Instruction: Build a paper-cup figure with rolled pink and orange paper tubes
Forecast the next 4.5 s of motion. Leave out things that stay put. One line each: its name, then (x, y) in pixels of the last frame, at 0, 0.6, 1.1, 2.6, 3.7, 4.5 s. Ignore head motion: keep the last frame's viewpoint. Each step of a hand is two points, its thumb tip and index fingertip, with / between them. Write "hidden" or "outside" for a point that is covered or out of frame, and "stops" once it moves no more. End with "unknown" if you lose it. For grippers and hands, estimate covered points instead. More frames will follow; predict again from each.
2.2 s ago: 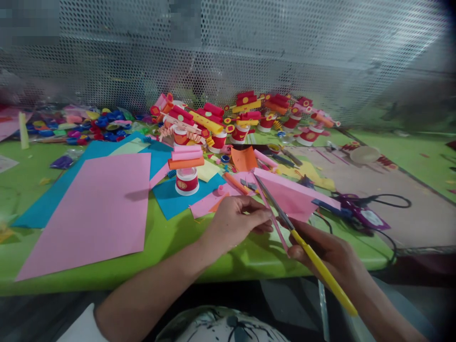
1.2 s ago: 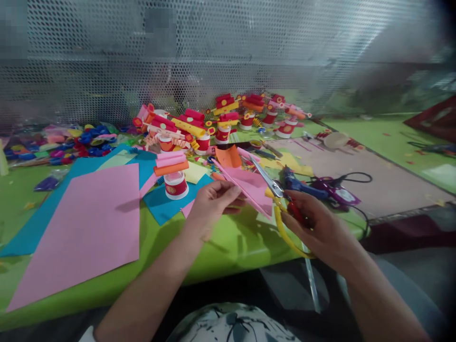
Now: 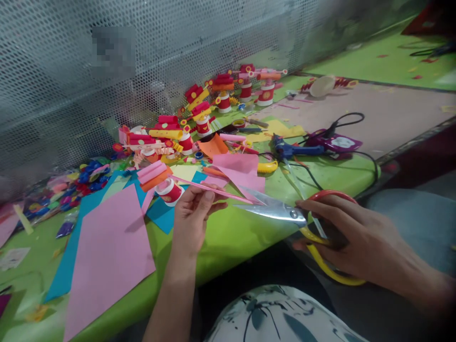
scissors with yellow and red handles: (299, 218) (294, 216) (297, 220) (297, 225) (294, 222) (288, 217)
narrow pink paper strip: (217, 193) (207, 190) (207, 190) (204, 187) (210, 189) (212, 192)
left hand: (213, 191)/(214, 189) (215, 191)/(216, 189) (213, 190)/(212, 190) (212, 191)/(212, 189) (219, 194)/(219, 198) (216, 191)/(215, 196)
right hand: (297, 234)/(298, 202) (295, 233)/(293, 204) (300, 237)/(295, 207) (313, 232)/(297, 214) (313, 232)/(293, 210) (306, 231)/(287, 210)

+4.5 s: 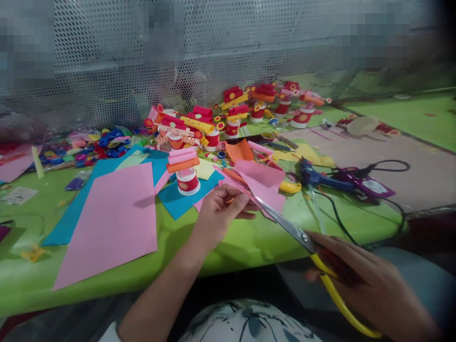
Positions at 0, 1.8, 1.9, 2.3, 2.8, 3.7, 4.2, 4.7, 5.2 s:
scissors with yellow and red handles: (306, 242) hidden (305, 239) (301, 237) (296, 233) (291, 229) (288, 228) (290, 229) (312, 214)
narrow pink paper strip: (244, 193) (248, 199) (250, 200) (252, 202) (255, 206) (260, 209) (262, 213) (266, 217) (261, 213)
left hand: (251, 194)/(243, 199) (259, 200)/(249, 204) (262, 202)/(251, 206) (264, 204)/(252, 207) (267, 207)/(257, 210) (270, 210)/(262, 212) (272, 212)/(264, 213) (274, 216)/(267, 217) (270, 213)/(260, 216)

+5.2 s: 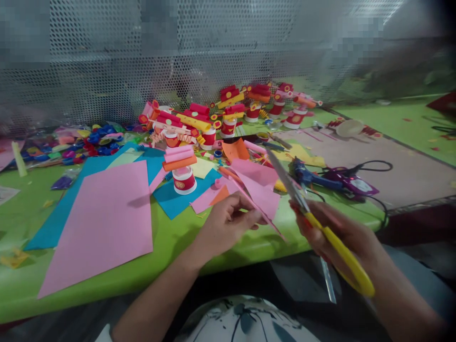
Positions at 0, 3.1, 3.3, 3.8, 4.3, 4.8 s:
scissors with yellow and red handles: (306, 212) hidden (297, 210) (252, 201) (255, 196) (255, 196)
narrow pink paper strip: (259, 211) (238, 205) (235, 206) (231, 207) (226, 206) (245, 193)
left hand: (268, 211)/(258, 214) (237, 199)/(235, 202) (232, 197)/(230, 200) (230, 203)/(227, 209) (232, 209)/(231, 206) (216, 225)/(225, 222)

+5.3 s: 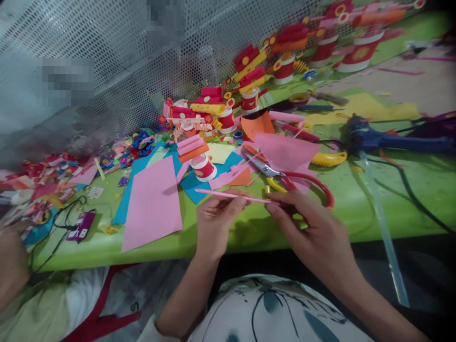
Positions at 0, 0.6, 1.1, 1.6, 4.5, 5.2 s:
scissors with yellow and red handles: (278, 177) (278, 177) (278, 177) (278, 177) hidden (311, 237)
narrow pink paper strip: (237, 197) (235, 198) (234, 199) (229, 198) (230, 180) (221, 183)
left hand: (244, 198)/(242, 192) (238, 198)/(236, 192) (241, 200)/(240, 195) (244, 204)/(243, 189) (221, 175)/(219, 168) (219, 181)/(218, 170)
right hand: (269, 206)/(266, 197) (262, 206)/(261, 199) (261, 208)/(258, 200) (258, 205)/(256, 208) unknown

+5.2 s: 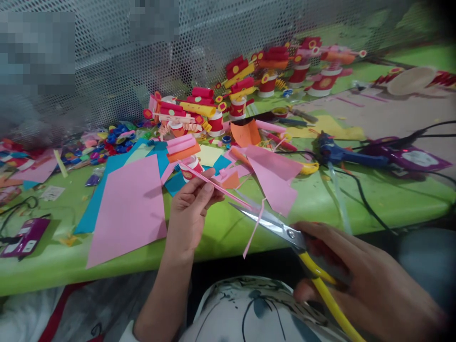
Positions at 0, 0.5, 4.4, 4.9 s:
scissors with yellow and red handles: (297, 239) (295, 236) hidden (284, 193)
narrow pink paper strip: (216, 186) (213, 187) (236, 199) (236, 201)
left hand: (214, 184)/(213, 171) (212, 185)/(211, 173) (250, 210)/(242, 199) (233, 200)/(227, 190)

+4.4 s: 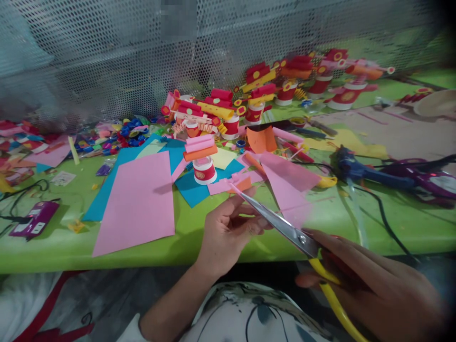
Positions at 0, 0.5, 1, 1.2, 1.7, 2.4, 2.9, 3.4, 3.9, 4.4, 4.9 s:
scissors with yellow and red handles: hidden (300, 204) (287, 204) (294, 206) stops
narrow pink paper strip: (255, 206) (253, 208) (251, 208) (251, 210) (248, 208) (249, 209) (245, 201) (246, 203) (250, 198) (248, 195) (246, 194)
left hand: (271, 219)/(261, 206) (251, 207)/(244, 195) (250, 206)/(243, 199) (256, 213)/(249, 204) (259, 218)/(251, 212) (253, 210)/(247, 207) (255, 206)/(247, 207) (259, 210)/(254, 209) (263, 206)/(255, 206) (267, 205)/(257, 205) (266, 203)/(255, 204)

